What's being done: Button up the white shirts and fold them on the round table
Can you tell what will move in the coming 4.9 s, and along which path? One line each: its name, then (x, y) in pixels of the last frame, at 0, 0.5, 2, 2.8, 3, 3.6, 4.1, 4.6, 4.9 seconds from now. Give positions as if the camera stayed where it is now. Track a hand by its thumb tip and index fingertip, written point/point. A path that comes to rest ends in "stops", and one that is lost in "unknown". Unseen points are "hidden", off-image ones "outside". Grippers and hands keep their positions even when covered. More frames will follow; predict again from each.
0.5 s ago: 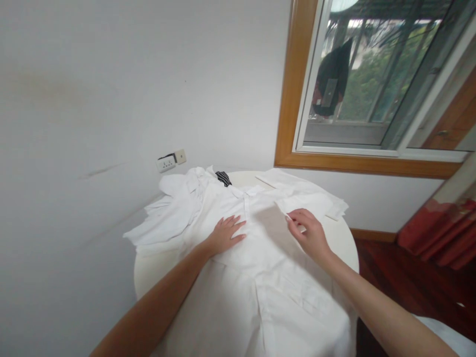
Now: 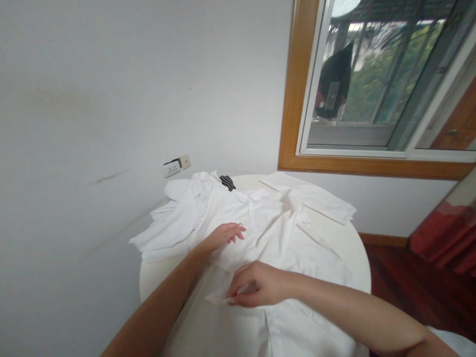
white long-sleeved shirt: (264, 253) (263, 272) (261, 272) (260, 277) stops
left hand: (242, 226)/(245, 233) (263, 253)/(258, 250) (257, 235)/(254, 238) (235, 225)/(236, 221) (237, 227)/(244, 221) (230, 225)/(227, 228) (227, 230)/(224, 239) (223, 252)/(231, 242) (223, 256)/(236, 238)
right hand: (233, 306)/(226, 306) (292, 203)/(288, 204) (260, 241)/(254, 226) (272, 245)/(261, 231) (272, 241)/(263, 237) (282, 230)/(274, 229) (285, 230)/(277, 235) (295, 224)/(288, 217) (312, 225)/(306, 213)

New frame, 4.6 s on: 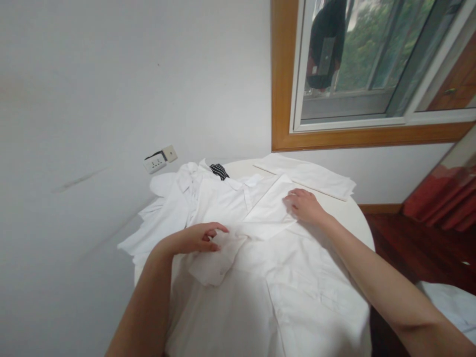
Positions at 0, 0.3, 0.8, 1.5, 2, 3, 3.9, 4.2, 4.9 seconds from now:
left hand: (220, 247)/(227, 233) (220, 251)/(233, 229) (221, 238)/(230, 218) (238, 235)/(238, 225) (242, 230)/(235, 231) (239, 229)/(233, 233) (234, 246)/(228, 244) (218, 270)/(221, 256) (256, 249)/(250, 252)
right hand: (294, 206)/(286, 200) (312, 205)/(305, 193) (309, 196)/(301, 191) (307, 195)/(302, 191) (311, 202)/(301, 202) (281, 207)/(281, 195) (263, 236)/(259, 216) (258, 241)/(251, 226) (256, 249)/(248, 226)

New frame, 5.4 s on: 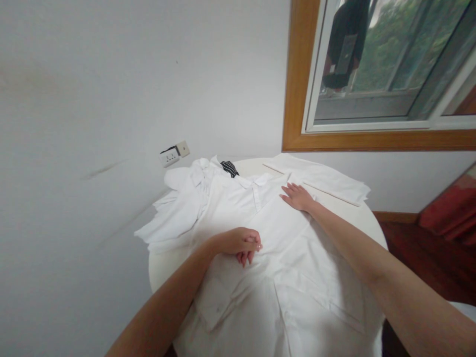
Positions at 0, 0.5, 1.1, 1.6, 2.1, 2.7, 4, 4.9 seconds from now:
white long-sleeved shirt: (272, 266) (272, 266) (273, 266) (273, 267) (275, 259) (272, 265) (267, 254) (267, 245)
left hand: (263, 250)/(258, 251) (263, 250)/(258, 251) (262, 249)/(257, 250) (263, 249)/(260, 249) (255, 226)/(256, 229) (256, 227)/(258, 229) (225, 177)/(224, 174) (228, 159)/(224, 161)
right hand: (281, 196)/(283, 187) (287, 187)/(292, 180) (292, 206)/(288, 199) (305, 210)/(304, 200) (262, 338)/(236, 293) (295, 214)/(292, 199) (301, 179)/(301, 173) (291, 154)/(291, 153)

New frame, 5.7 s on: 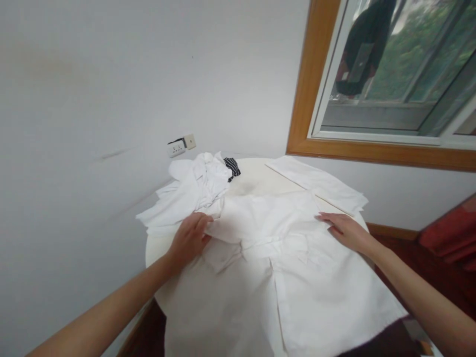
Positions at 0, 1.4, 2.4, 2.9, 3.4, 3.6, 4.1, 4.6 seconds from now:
left hand: (209, 232)/(213, 223) (227, 205)/(233, 206) (203, 197)/(199, 188) (203, 202)/(203, 189) (253, 218)/(256, 209) (249, 221)/(250, 209) (230, 216)/(229, 203) (225, 214)/(219, 200)
right hand: (332, 229)/(317, 219) (328, 229)/(315, 223) (329, 229)/(315, 222) (328, 229)/(315, 222) (287, 222)/(281, 213) (260, 220)/(258, 206) (293, 202)/(294, 194) (307, 198)/(313, 198)

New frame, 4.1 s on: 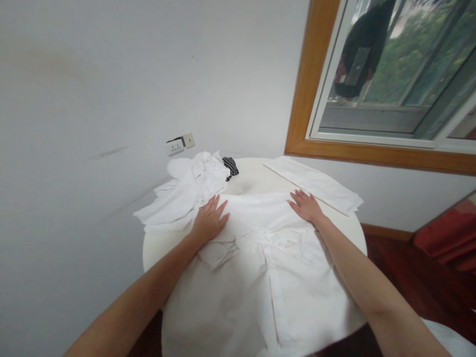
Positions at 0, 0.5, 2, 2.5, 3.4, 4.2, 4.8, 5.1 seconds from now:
white long-sleeved shirt: (264, 266) (265, 267) (265, 272) (263, 237) stops
left hand: (227, 215)/(226, 202) (222, 212)/(217, 198) (208, 222)/(200, 223) (203, 194)/(199, 192) (220, 221)/(230, 210) (250, 278)/(256, 274) (254, 312)/(260, 291) (219, 288)/(234, 281)
right hand: (290, 202)/(291, 194) (304, 198)/(309, 197) (328, 199)/(329, 197) (328, 179)/(330, 179) (298, 223)/(287, 212) (278, 285)/(269, 278) (280, 306)/(269, 290) (313, 286)/(296, 273)

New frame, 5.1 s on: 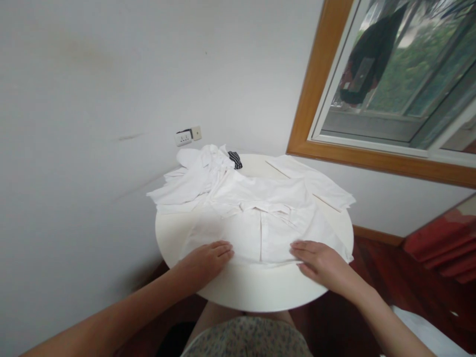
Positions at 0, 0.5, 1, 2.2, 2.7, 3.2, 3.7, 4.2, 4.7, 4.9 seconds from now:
white long-sleeved shirt: (261, 220) (263, 220) (269, 197) (265, 201) (268, 226) (262, 226) (261, 226) (262, 226) (262, 220) (261, 219)
left hand: (221, 261)/(234, 257) (204, 239)/(210, 236) (214, 179)/(212, 178) (252, 204)/(255, 196) (255, 230)/(256, 217) (240, 205)/(234, 208) (222, 198)/(212, 194) (215, 198)/(209, 198) (208, 188)/(207, 193) (210, 185)/(208, 192)
right hand: (302, 265)/(289, 253) (334, 256)/(316, 244) (334, 195)/(332, 196) (273, 203)/(274, 194) (285, 227)/(285, 214) (274, 212)/(280, 217) (304, 201)/(305, 198) (321, 203)/(323, 204) (328, 194)/(330, 194) (326, 193)/(329, 193)

